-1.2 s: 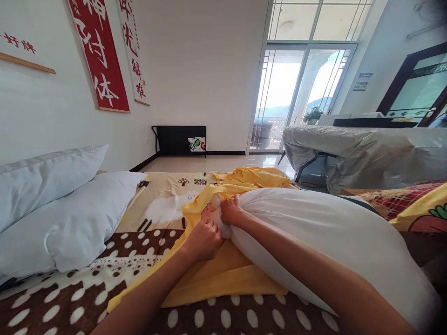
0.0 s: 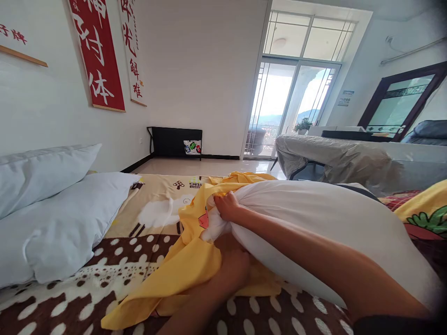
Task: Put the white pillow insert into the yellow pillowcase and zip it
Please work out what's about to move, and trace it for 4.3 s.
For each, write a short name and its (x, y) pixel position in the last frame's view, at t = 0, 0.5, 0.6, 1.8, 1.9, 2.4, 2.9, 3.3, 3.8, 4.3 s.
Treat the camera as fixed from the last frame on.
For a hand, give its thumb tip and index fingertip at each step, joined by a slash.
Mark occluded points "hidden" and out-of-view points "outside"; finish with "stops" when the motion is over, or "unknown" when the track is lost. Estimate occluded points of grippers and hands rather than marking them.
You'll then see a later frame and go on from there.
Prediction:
white pillow insert: (321, 233) (314, 236) (309, 238) (310, 242) (311, 243) (304, 244) (307, 244) (304, 242) (292, 239) (289, 242)
yellow printed pillowcase: (189, 261) (202, 260) (199, 268) (201, 257) (203, 255) (190, 270) (191, 268) (189, 264) (191, 246) (189, 255)
left hand: (243, 267)/(246, 265) (217, 227)/(215, 234) (218, 239)/(215, 244) (207, 181)/(204, 193) (216, 182)/(212, 194) (166, 206)/(160, 211) (192, 197)/(190, 205) (194, 181)/(192, 188) (188, 195)/(189, 189) (196, 243)/(200, 230)
right hand: (222, 213)/(217, 203) (218, 226)/(218, 222) (217, 232)/(216, 227) (225, 230)/(219, 216) (223, 230)/(218, 217) (222, 237)/(216, 224) (223, 240)/(219, 230) (225, 247)/(221, 236) (213, 224)/(209, 208) (212, 247)/(202, 222)

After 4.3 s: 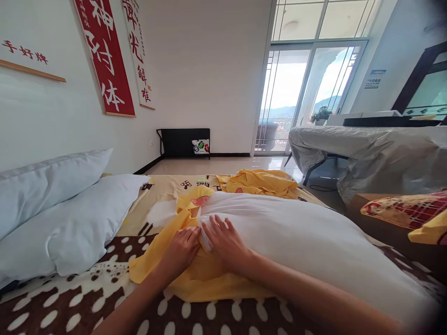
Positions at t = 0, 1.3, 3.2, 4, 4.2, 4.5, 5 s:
white pillow insert: (300, 247) (310, 233) hidden (297, 229) (289, 232) (283, 232) (281, 236)
yellow printed pillowcase: (192, 256) (206, 250) (190, 247) (204, 214) (200, 220) (194, 230) (191, 234)
left hand: (199, 244)/(204, 231) (226, 225)/(221, 232) (249, 256)/(248, 253) (218, 234)/(220, 243) unknown
right hand: (215, 249)/(205, 223) (233, 234)/(225, 231) unknown

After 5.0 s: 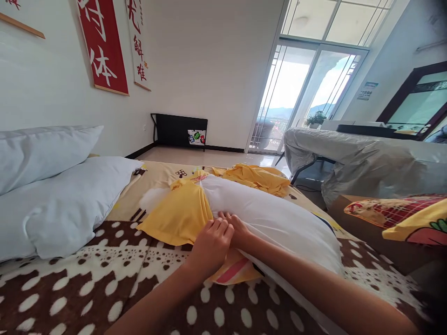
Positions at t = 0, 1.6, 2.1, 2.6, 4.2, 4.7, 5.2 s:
yellow printed pillowcase: (189, 221) (195, 219) (195, 220) (197, 221) (200, 213) (202, 213) (203, 210)
left hand: (221, 237)/(225, 231) (241, 220)/(239, 222) unknown
right hand: (218, 228)/(217, 224) (255, 245)/(241, 237) (214, 207)/(220, 212) (211, 205)/(211, 206) (207, 195)/(206, 203) (203, 208)/(200, 207) (209, 195)/(210, 202)

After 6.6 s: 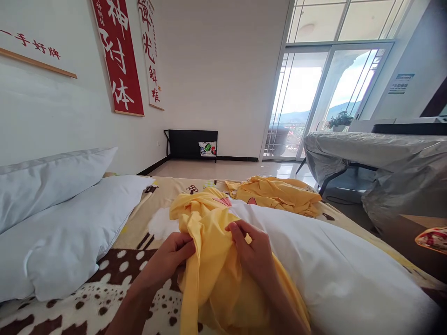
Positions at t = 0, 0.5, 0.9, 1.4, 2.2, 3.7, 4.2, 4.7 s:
yellow printed pillowcase: (220, 256) (222, 273) (218, 272) (214, 272) (224, 263) (224, 271) (222, 262) (226, 265)
left hand: (205, 247)/(201, 256) (216, 260)/(201, 277) (188, 230)/(185, 239) (184, 222)/(188, 230) (178, 224)/(178, 237) (188, 243)/(188, 247) (185, 234)/(189, 230) (193, 242)/(195, 235)
right hand: (231, 224)/(228, 236) (201, 226)/(215, 233) (201, 199)/(208, 210) (200, 217)/(201, 225) (193, 251)/(199, 257) (198, 220)/(199, 228) (179, 254)/(186, 250) (195, 247)/(194, 250)

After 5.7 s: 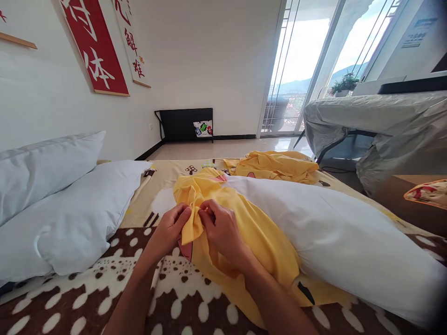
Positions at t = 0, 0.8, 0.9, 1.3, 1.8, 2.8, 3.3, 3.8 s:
yellow printed pillowcase: (237, 228) (230, 232) (226, 234) (223, 234) (227, 231) (227, 230) (229, 231) (236, 232)
right hand: (202, 209)/(199, 214) (200, 224)/(203, 219) (199, 225)/(202, 219) (201, 226)/(202, 219) (193, 227)/(199, 229) (194, 272)/(194, 281) (199, 224)/(199, 221) (203, 213)/(210, 221)

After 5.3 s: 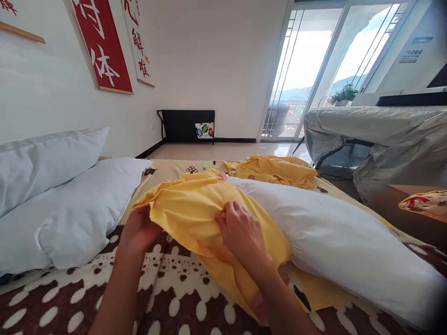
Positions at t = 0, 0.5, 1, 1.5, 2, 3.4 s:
yellow printed pillowcase: (217, 223) (219, 231) (228, 232) (236, 233) (236, 234) (215, 238)
left hand: (159, 200)/(167, 188) (151, 195)/(160, 183) (185, 211)/(186, 206) (201, 219)/(198, 231) (196, 228)/(187, 240) (157, 202)/(161, 186)
right hand: (220, 214)/(222, 216) (239, 215)/(239, 223) (225, 215)/(220, 219) (208, 228)/(208, 236) (205, 218)/(205, 227) (257, 214)/(266, 229)

